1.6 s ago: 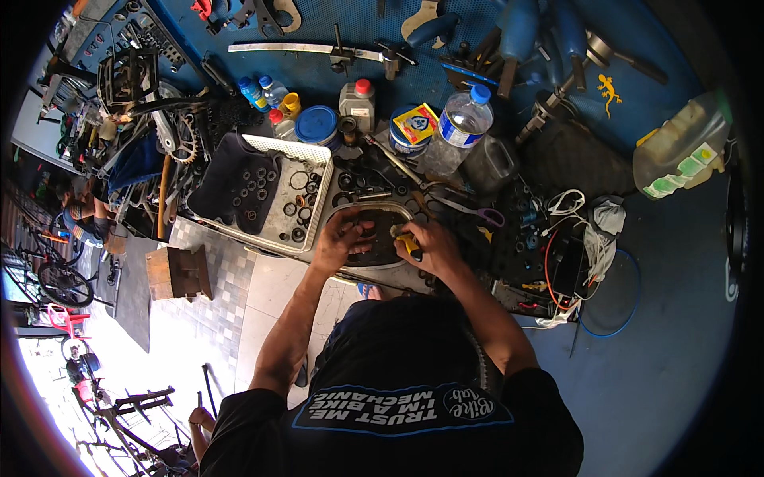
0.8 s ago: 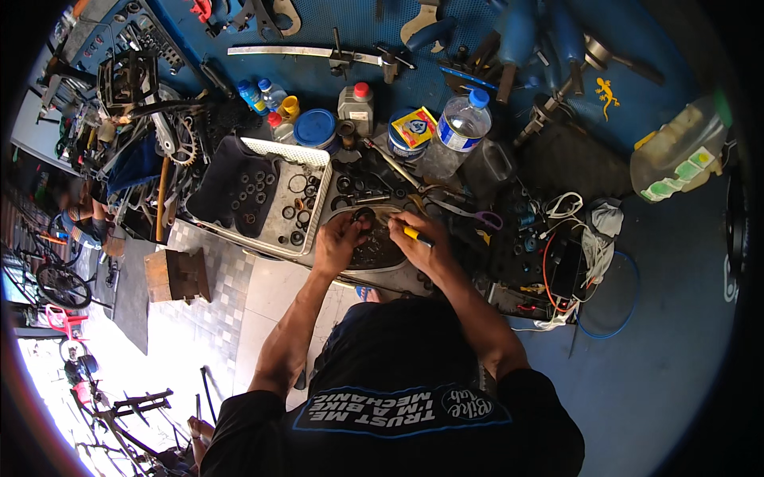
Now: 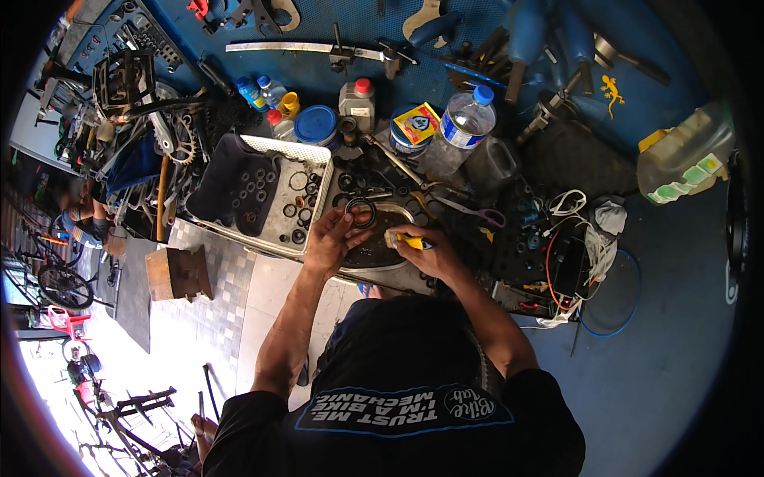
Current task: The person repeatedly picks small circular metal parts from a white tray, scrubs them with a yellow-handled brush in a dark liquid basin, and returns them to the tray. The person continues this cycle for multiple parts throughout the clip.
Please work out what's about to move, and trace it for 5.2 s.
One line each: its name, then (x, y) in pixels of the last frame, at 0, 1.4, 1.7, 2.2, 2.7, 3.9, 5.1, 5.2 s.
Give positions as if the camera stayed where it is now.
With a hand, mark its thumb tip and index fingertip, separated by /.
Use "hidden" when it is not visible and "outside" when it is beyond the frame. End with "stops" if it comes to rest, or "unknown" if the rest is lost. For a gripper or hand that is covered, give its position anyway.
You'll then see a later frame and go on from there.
yellow-handled brush: (409, 241) (406, 221) (404, 225) (416, 232) (396, 238) (407, 243) (415, 220) (414, 221)
left hand: (348, 215)/(355, 210) (355, 215)/(364, 215) (349, 210)/(357, 212) (349, 212)/(352, 208) (353, 217)/(353, 214) (359, 220)/(360, 207) stops
right hand: (394, 245)/(394, 231) (382, 218)/(379, 220) (383, 227)/(386, 224) (400, 234)/(406, 227) (383, 235)/(383, 223) (400, 246)/(399, 234) (394, 215)/(401, 217) (393, 215)/(399, 219)

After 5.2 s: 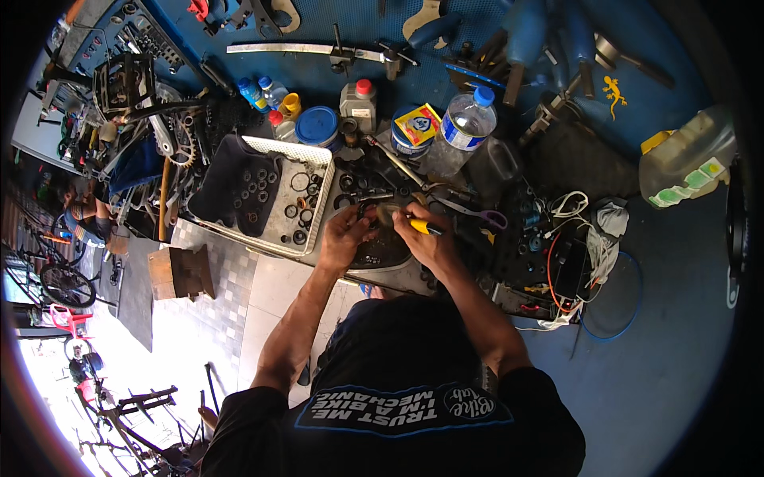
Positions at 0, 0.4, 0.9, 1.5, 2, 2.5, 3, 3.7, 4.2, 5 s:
yellow-handled brush: (414, 223) (412, 236) (405, 249) (397, 258) stops
large black metal ring: (364, 212) (362, 212) (367, 215) (383, 215) (380, 214) (379, 217) (380, 231) (393, 231) (392, 228) (380, 222)
left hand: (366, 220)/(369, 206) (353, 216)/(359, 204) (355, 218)/(360, 204) (372, 219)/(381, 211) (366, 210)/(375, 207) (372, 219)/(376, 209) (377, 222)/(383, 219) (385, 226)/(393, 223) (382, 226)/(391, 221) (352, 219)/(366, 211)
right hand: (394, 216)/(401, 220) (395, 234)/(399, 227) (409, 246)/(396, 227) (386, 232)/(385, 201) (384, 225)/(387, 196) (378, 237)/(380, 199) (376, 244)/(386, 210) (382, 243)/(392, 214) (379, 245)/(389, 207) (393, 228)/(388, 225)

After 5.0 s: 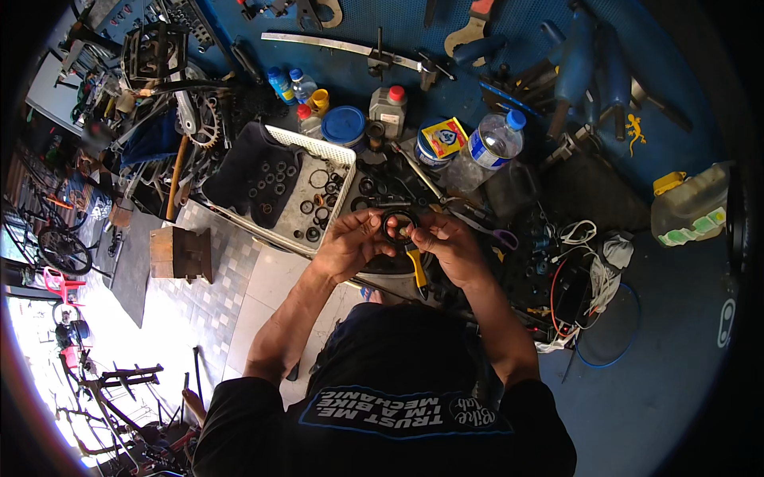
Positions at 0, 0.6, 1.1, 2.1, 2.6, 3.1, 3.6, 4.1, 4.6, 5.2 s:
yellow-handled brush: (415, 259) (415, 259) (415, 259) (415, 259) (416, 251) (432, 233) (437, 233) (439, 235) (437, 238) (427, 242)
left hand: (371, 219)/(386, 212) (380, 215)/(393, 206) (375, 220)/(384, 205) (231, 172)/(233, 169) (360, 225)/(353, 211) (395, 251)/(407, 230) (410, 263)/(418, 244) (387, 246)/(399, 229) (387, 264)/(395, 257) (370, 261)/(377, 259)
right hand: (412, 233)/(407, 229) (416, 234)/(408, 225) (409, 234)/(411, 208) (442, 232)/(448, 212) (417, 277)/(424, 250) (442, 242)/(447, 234) (450, 243)/(455, 236) (447, 242)/(453, 236) (447, 245)/(452, 239) (435, 250)/(440, 242)

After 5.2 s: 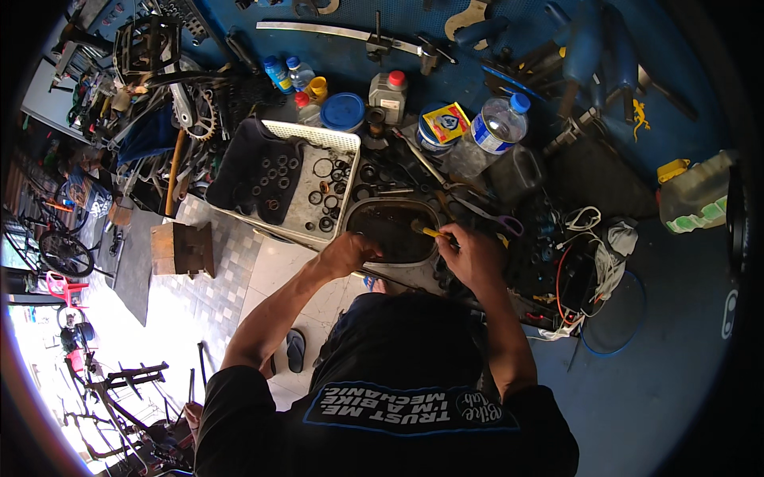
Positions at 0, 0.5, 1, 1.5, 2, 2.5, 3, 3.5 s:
small dark metal ring: hidden (380, 231) (389, 226) (389, 217) (391, 225) (396, 229) (394, 223) (392, 218)
left hand: (373, 254)/(380, 251) (377, 228)/(384, 221) (384, 224)/(388, 204) (383, 216)/(382, 206) (388, 222)/(395, 216) (394, 227)/(399, 211) (396, 222)/(401, 208) (390, 227)/(394, 206)
right hand: (439, 240)/(444, 232) (416, 240)/(429, 233) (415, 211)/(420, 220) (412, 222)/(415, 216) (415, 234)/(416, 222) (411, 226)/(414, 226) (426, 227)/(431, 226) (414, 222)/(411, 221)

